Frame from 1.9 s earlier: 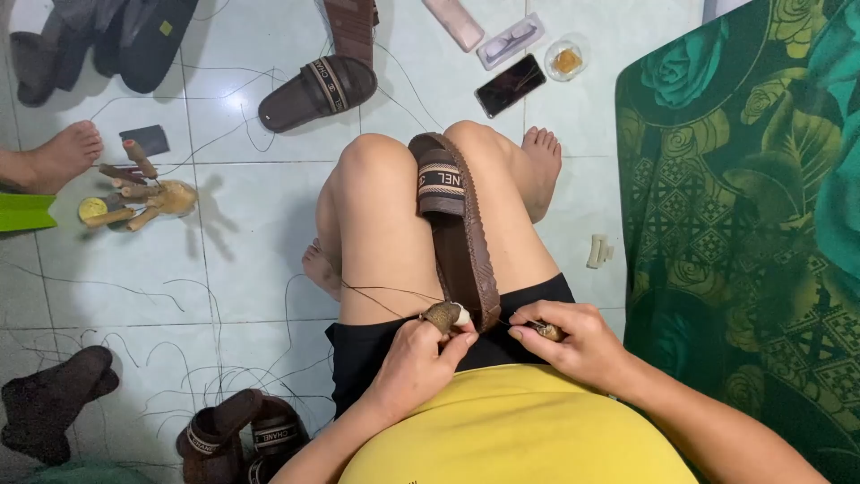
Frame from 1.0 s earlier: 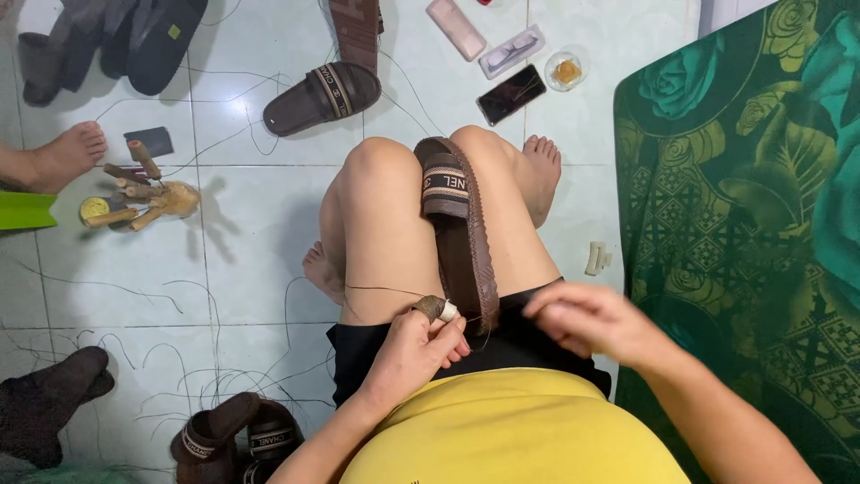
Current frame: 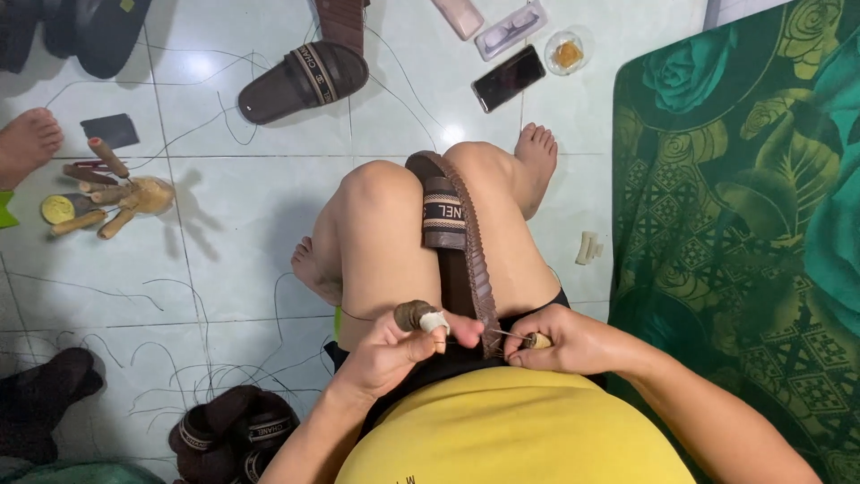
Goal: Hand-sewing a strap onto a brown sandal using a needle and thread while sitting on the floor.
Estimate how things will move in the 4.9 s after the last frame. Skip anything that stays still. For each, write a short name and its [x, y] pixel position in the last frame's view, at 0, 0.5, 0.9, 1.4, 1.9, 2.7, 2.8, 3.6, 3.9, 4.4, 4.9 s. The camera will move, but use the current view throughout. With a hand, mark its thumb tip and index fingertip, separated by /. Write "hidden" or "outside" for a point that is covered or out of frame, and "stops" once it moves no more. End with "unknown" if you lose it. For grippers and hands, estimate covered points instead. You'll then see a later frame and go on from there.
brown slide sandal with logo strap: [460, 250] [461, 253] [456, 241] [463, 256] [463, 255] [452, 251] [454, 254] [465, 255] [467, 256] [476, 260] [466, 266]
wooden-handled sewing awl: [532, 342] [528, 325] [553, 332] hidden hidden hidden hidden hidden hidden [580, 362] [532, 385]
long dark sewing thread: [470, 327] [381, 263] [393, 297] [394, 317] [376, 324] [376, 324] [376, 324] [391, 321] [390, 323] [394, 320] [390, 334]
left hand: [436, 342]/[443, 343] [483, 191]/[484, 218] [500, 365]/[490, 369] [331, 304]/[303, 296] [499, 360]/[476, 292] [482, 354]/[464, 326] [475, 356]/[466, 314] [472, 340]/[474, 337] [479, 353]/[471, 333] [475, 346]/[476, 347] [497, 367]/[483, 366]
right hand: [511, 361]/[509, 362] [504, 347]/[499, 345] [524, 353]/[517, 349] [534, 350]/[502, 325] [541, 347]/[502, 332] [500, 347]/[488, 340] [499, 355]/[487, 348] [524, 343]/[500, 335] [526, 352]/[501, 335] [556, 383]/[540, 344] [504, 387]/[501, 387]

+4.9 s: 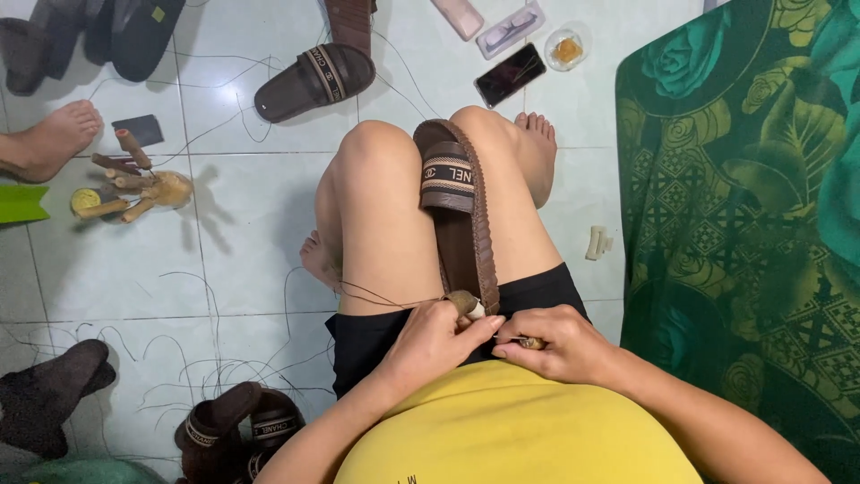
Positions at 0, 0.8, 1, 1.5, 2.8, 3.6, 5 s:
wooden-handled sewing awl: [528, 343] [780, 202] [562, 282] [524, 292] hidden hidden hidden
long dark sewing thread: [387, 300] [523, 282] [514, 270] [510, 238] [433, 292] [373, 278] [373, 297]
left hand: [492, 324]/[479, 328] [448, 304]/[456, 293] [457, 311]/[462, 293] [431, 236]/[439, 246] [442, 298]/[410, 250] [497, 311]/[478, 262] [483, 314]/[471, 295]
right hand: [500, 346]/[497, 345] [828, 159]/[811, 140] [527, 301]/[525, 250] [502, 313]/[499, 317] [523, 311]/[489, 287] [531, 301]/[503, 290] [541, 330]/[504, 299]

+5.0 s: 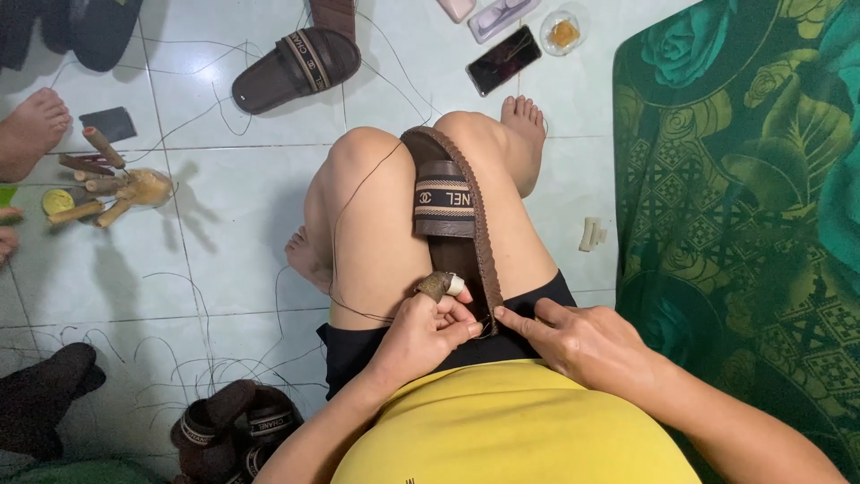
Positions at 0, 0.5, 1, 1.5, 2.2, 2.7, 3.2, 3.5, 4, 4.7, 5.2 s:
wooden-handled sewing awl: hidden [550, 326] [525, 353] [503, 332] [646, 256] [527, 307] [517, 298] [542, 312] hidden hidden hidden
long dark sewing thread: [365, 313] [379, 304] [381, 304] [378, 301] [377, 303] [388, 254] [393, 160] [508, 310] [406, 299] [368, 288] [362, 302]
left hand: [479, 328]/[466, 307] [467, 335]/[464, 325] [477, 335]/[472, 331] [467, 333]/[472, 334] [454, 320]/[460, 307] [411, 314]/[416, 323] [437, 182]/[445, 191] [488, 345]/[486, 343] [382, 299]/[351, 267] [492, 324]/[476, 266] [454, 334]/[444, 329]
right hand: [537, 340]/[500, 309] [522, 341]/[517, 319] [499, 365]/[502, 354] [513, 335]/[514, 336] [626, 263]/[610, 226] [501, 320]/[500, 323] [490, 318]/[484, 318] [535, 320]/[502, 300] [522, 324]/[491, 299] [526, 314]/[492, 300] [515, 321]/[491, 305]

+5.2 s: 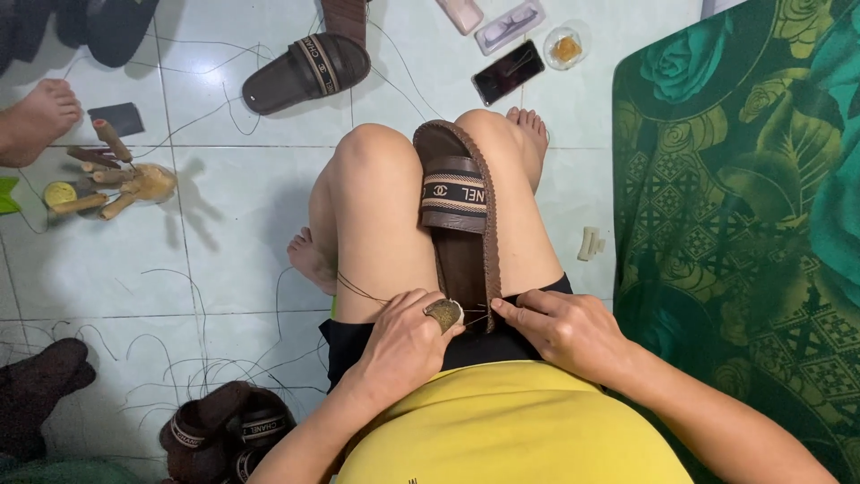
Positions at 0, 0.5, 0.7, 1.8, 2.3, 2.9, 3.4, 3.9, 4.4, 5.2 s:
wooden-handled sewing awl: hidden hidden hidden [518, 347] [530, 298] [512, 306] [526, 293] [571, 292] [585, 300] hidden
long dark sewing thread: [368, 294] [374, 300] [376, 300] [375, 306] [370, 310] [374, 316] [515, 232] [515, 300] [390, 294] [371, 246]
left hand: [458, 329]/[449, 324] [466, 308]/[472, 298] [470, 323]/[470, 306] [483, 320]/[473, 328] [460, 311]/[466, 335] [470, 324]/[469, 319] [477, 150]/[485, 161] [504, 324]/[512, 311] [210, 266]/[240, 259] [426, 272]/[426, 275]
right hand: [519, 318]/[496, 301] [524, 310]/[496, 303] [523, 315]/[497, 302] [520, 338]/[529, 347] [541, 305]/[526, 318] [509, 307]/[508, 298] [501, 314]/[497, 314] [543, 314]/[535, 310] [569, 308]/[554, 272] [539, 323]/[505, 305]

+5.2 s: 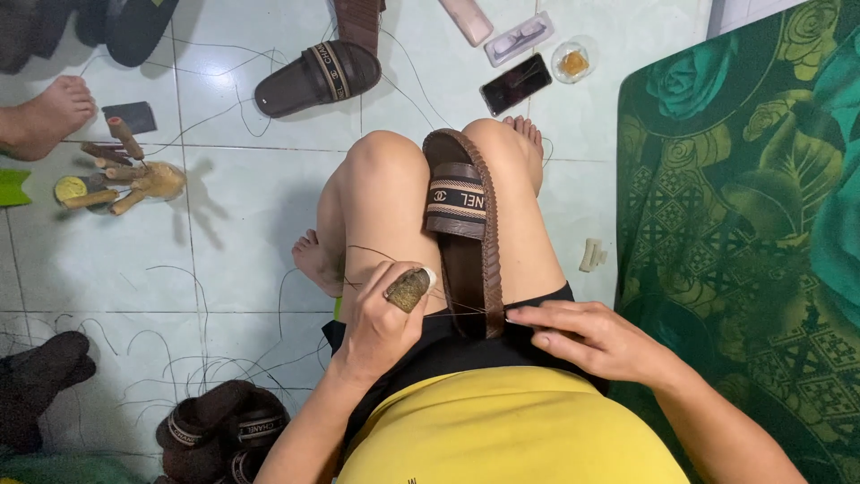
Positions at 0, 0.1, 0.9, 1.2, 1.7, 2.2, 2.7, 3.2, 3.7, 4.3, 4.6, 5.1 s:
wooden-handled sewing awl: hidden hidden hidden hidden hidden hidden hidden [549, 329] [511, 336] [735, 264] [506, 308] [524, 303]
long dark sewing thread: [376, 253] [378, 254] [380, 273] [380, 273] [372, 283] [373, 306] [376, 305] [392, 303] [388, 303] [384, 303] [381, 301] [494, 268]
left hand: [429, 280]/[429, 283] [452, 292]/[449, 284] [493, 334]/[473, 286] [493, 327]/[479, 273] [462, 330]/[442, 332] [472, 329]/[486, 328] [482, 317]/[471, 303] [469, 332]/[467, 324] [478, 329]/[470, 327] [462, 314]/[469, 301] [473, 328]/[465, 327] [437, 142]/[447, 162]
right hand: [539, 334]/[506, 315] [532, 327]/[504, 306] [535, 344]/[501, 303] [536, 321]/[503, 304] [504, 326]/[489, 315] [526, 324]/[496, 312] [572, 347]/[526, 313] [520, 334]/[521, 325] [520, 346]/[511, 335] [772, 212]/[774, 178] [507, 314]/[502, 305] [496, 319]/[496, 319]

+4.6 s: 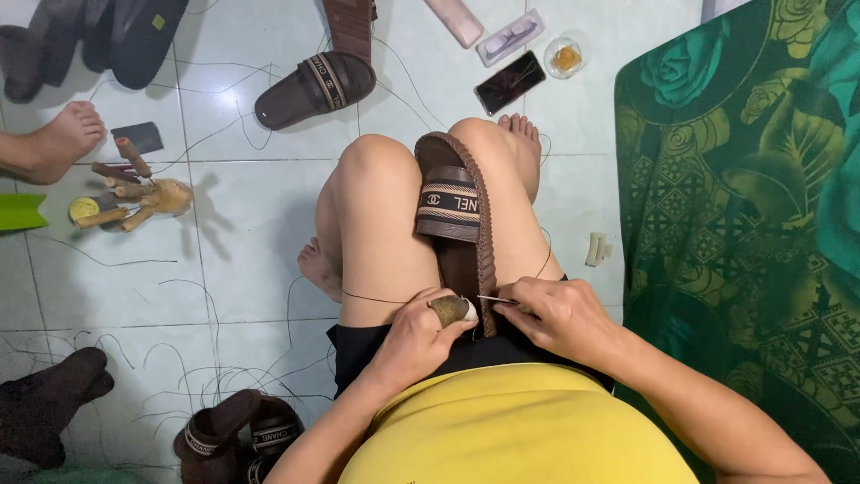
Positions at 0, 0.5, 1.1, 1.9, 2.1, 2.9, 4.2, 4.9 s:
wooden-handled sewing awl: [505, 301] [523, 295] [558, 295] hidden hidden hidden [568, 319] [511, 319]
long dark sewing thread: [380, 300] [489, 260] [389, 275] [372, 273] [372, 273] [368, 279] [391, 282] [396, 283]
left hand: [473, 322]/[465, 321] [423, 138]/[435, 157] [498, 344]/[502, 333] [490, 329]/[473, 262] [495, 326]/[476, 261] [472, 316]/[450, 319] [478, 325]/[470, 318] [472, 326]/[473, 333]
right hand: [506, 307]/[501, 298] [495, 312]/[496, 313] [553, 300]/[524, 292] [519, 308]/[493, 296] [529, 309]/[503, 297] [510, 309]/[495, 298] [539, 335]/[537, 312] [518, 331]/[522, 323]

